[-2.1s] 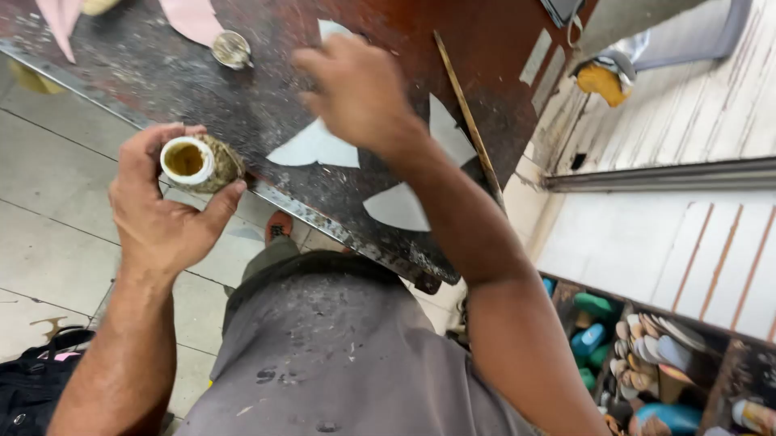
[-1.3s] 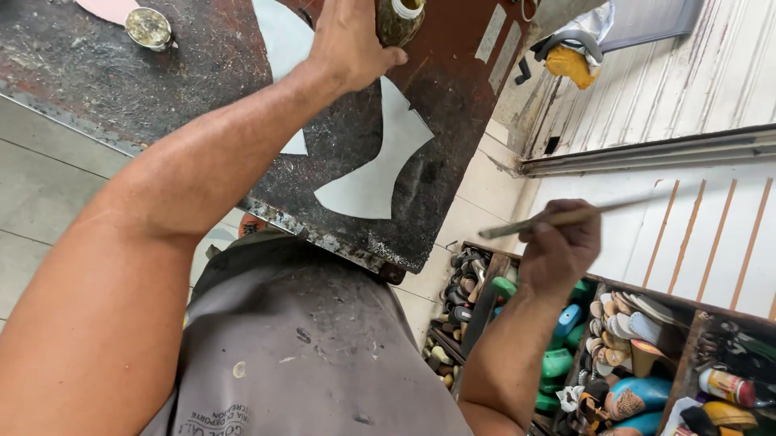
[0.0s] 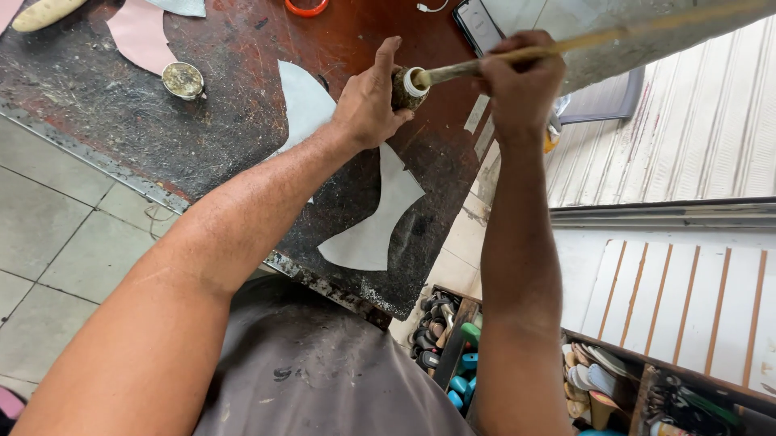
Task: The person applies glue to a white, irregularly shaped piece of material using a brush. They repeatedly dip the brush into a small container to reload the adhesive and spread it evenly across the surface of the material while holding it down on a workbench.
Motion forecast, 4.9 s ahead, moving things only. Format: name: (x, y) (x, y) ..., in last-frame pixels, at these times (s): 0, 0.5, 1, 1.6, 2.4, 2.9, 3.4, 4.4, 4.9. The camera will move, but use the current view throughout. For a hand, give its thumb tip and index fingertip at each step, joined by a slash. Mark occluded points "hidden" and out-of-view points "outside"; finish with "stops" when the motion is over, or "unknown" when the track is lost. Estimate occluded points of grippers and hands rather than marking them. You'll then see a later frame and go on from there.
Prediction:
small glue jar with white rim: (410, 87) (406, 93) (398, 94) (399, 101) (402, 99) (404, 94) (398, 121) (398, 121) hidden
long wooden-handled brush: (582, 42) (515, 108) (507, 138) (518, 97) (504, 117) (536, 161) (571, 209) hidden (526, 259)
left hand: (409, 114)/(397, 38) (406, 117)/(394, 40) (418, 117)/(398, 61) (418, 120)/(400, 42) (401, 120)/(385, 47) (402, 114)/(382, 43) (355, 111)/(349, 121) (371, 214)/(390, 187) (372, 260)/(419, 170)
right hand: (488, 62)/(497, 52) (476, 91)/(484, 93) (482, 98)/(483, 109) (460, 92)/(471, 84) (484, 91)/(482, 97) (555, 74)/(535, 91) (545, 176)/(547, 178) unknown

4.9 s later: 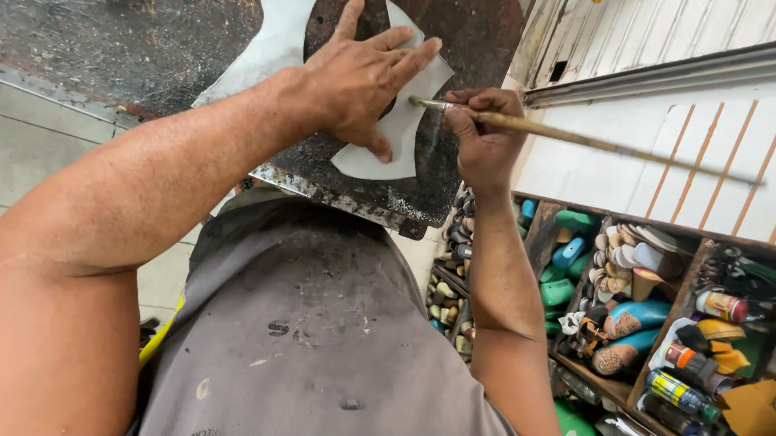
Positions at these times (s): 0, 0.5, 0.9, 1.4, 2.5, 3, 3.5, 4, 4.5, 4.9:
long wooden-handled brush: (587, 142) (604, 94) (613, 110) (621, 113) (590, 196) (600, 85) (613, 84) (611, 85) (597, 106) (594, 149)
left hand: (393, 166)/(439, 38) (386, 170)/(435, 32) (386, 169)/(432, 32) (385, 170)/(430, 33) (384, 167)/(430, 35) (383, 169)/(432, 33) (385, 171)/(432, 22) (386, 170)/(431, 22) (388, 172)/(431, 20) (381, 173)/(430, 27)
right hand: (453, 109)/(472, 107) (464, 79)/(482, 82) (472, 86)/(490, 87) (484, 68)/(499, 73) (440, 152)/(450, 166) (457, 76)/(477, 76) (459, 53)/(478, 60) (461, 57)/(478, 62) (440, 69)/(454, 80) (429, 116)/(442, 133)

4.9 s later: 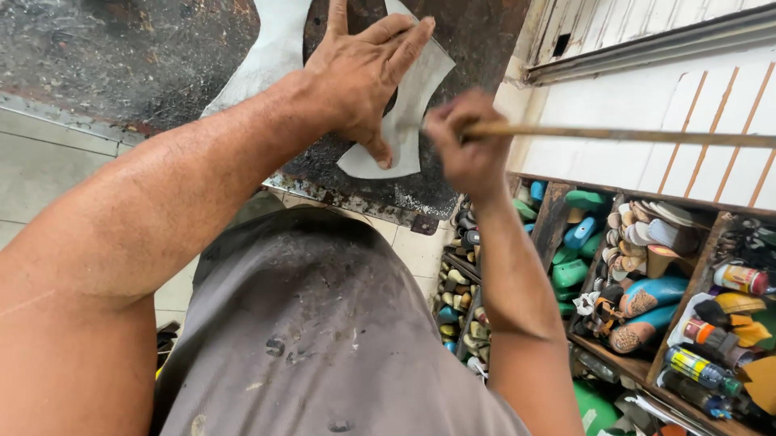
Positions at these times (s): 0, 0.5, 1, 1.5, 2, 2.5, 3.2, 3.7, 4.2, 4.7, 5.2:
long wooden-handled brush: (606, 134) (604, 140) (586, 188) (586, 170) (581, 187) (589, 181) (620, 127) (629, 87) (621, 94) (536, 213) (581, 255)
left hand: (390, 171)/(431, 19) (367, 170)/(434, 32) stops
right hand: (435, 111)/(449, 127) (428, 135)/(439, 146) (428, 147)/(441, 160) (433, 159)/(446, 174) (436, 157)/(450, 172) (428, 151)/(437, 164) (462, 69)/(473, 79) (451, 56)/(462, 66) (440, 63)/(450, 81) (424, 127)/(429, 142) (441, 194)/(450, 203)

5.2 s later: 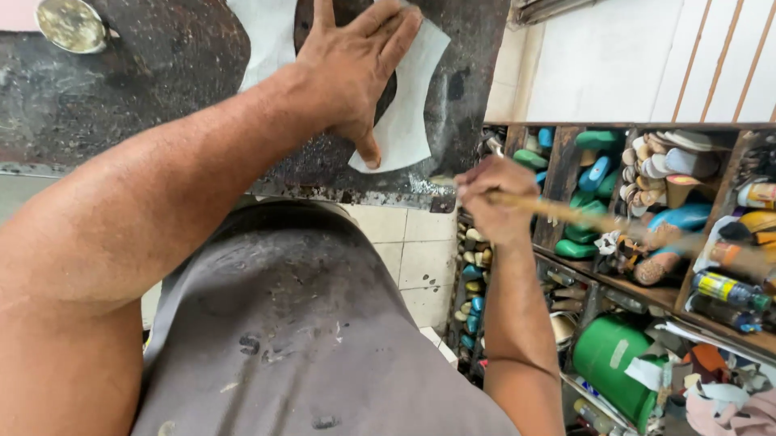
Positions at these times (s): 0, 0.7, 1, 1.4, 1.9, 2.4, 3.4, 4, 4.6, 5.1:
long wooden-handled brush: (603, 222) (605, 216) (635, 81) (635, 50) (611, 125) (522, 212) (403, 289) (452, 329) (474, 276) (401, 272)
left hand: (377, 170)/(419, 15) (376, 167)/(422, 10) (376, 171)/(420, 14) (376, 169)/(420, 14) (377, 172)/(423, 16) (380, 175)/(415, 48) (338, 116)/(406, 49) (357, 176)/(408, 55) stops
right hand: (457, 181)/(467, 188) (463, 181)/(472, 190) (486, 44)/(499, 48) (448, 65)/(464, 69) (456, 148)/(473, 147) (441, 158)/(450, 153) (384, 197)/(390, 211) (390, 237)/(388, 244) (430, 206)/(437, 215) (387, 211)/(394, 218)

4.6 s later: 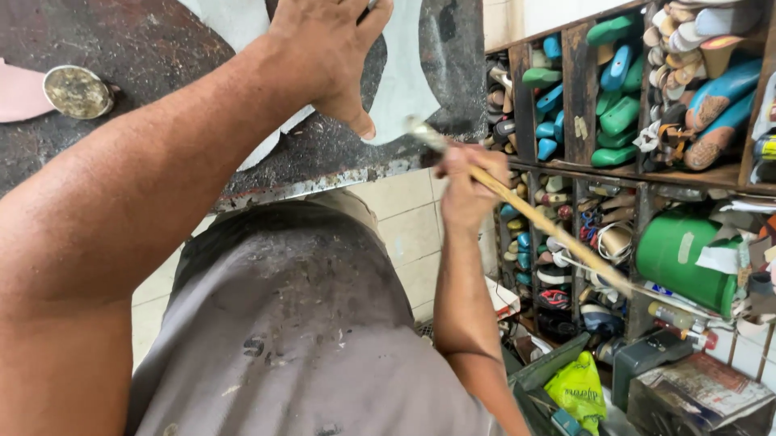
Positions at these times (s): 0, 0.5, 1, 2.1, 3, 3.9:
long wooden-handled brush: (524, 208) (450, 225) (547, 245) (616, 192) (507, 266) outside
left hand: (374, 146)/(391, 2) (374, 143)/(387, 1) (375, 148)/(390, 0) (375, 139)/outside (372, 140)/outside (382, 139)/outside
right hand: (459, 152)/(469, 159) (418, 170)/(427, 175) (448, 155)/(454, 159) (443, 127)/(454, 132) (429, 183)/(431, 193) outside

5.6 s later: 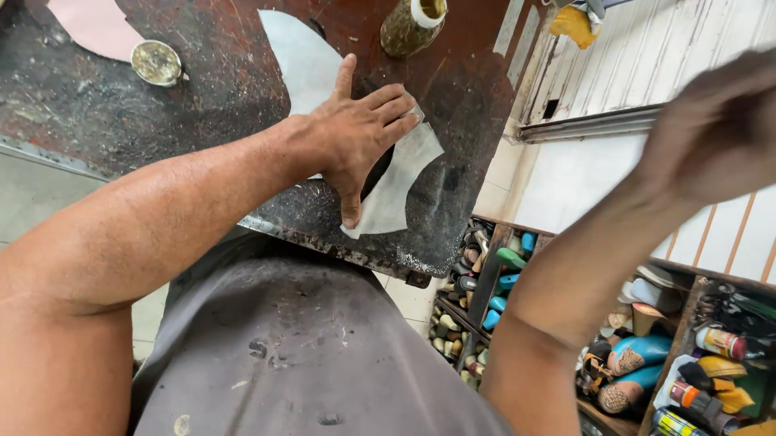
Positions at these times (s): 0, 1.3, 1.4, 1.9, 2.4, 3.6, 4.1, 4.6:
long wooden-handled brush: hidden (565, 174) (567, 175) (560, 103) (556, 101) (598, 113) (602, 135) (605, 127)
left hand: (354, 229)/(423, 115) (379, 250)/(413, 200) (387, 259)/(412, 209) (391, 271)/(410, 209) (385, 274)/(407, 210) (382, 257)/(405, 212) (386, 250)/(406, 211) (382, 249)/(407, 212)
right hand: (710, 110)/(726, 117) (436, 147)/(446, 149) (435, 147)/(447, 149) (440, 95)/(449, 95) (429, 81)/(439, 84) (449, 108)/(455, 113) (451, 127)/(457, 133) (452, 111)/(461, 119)

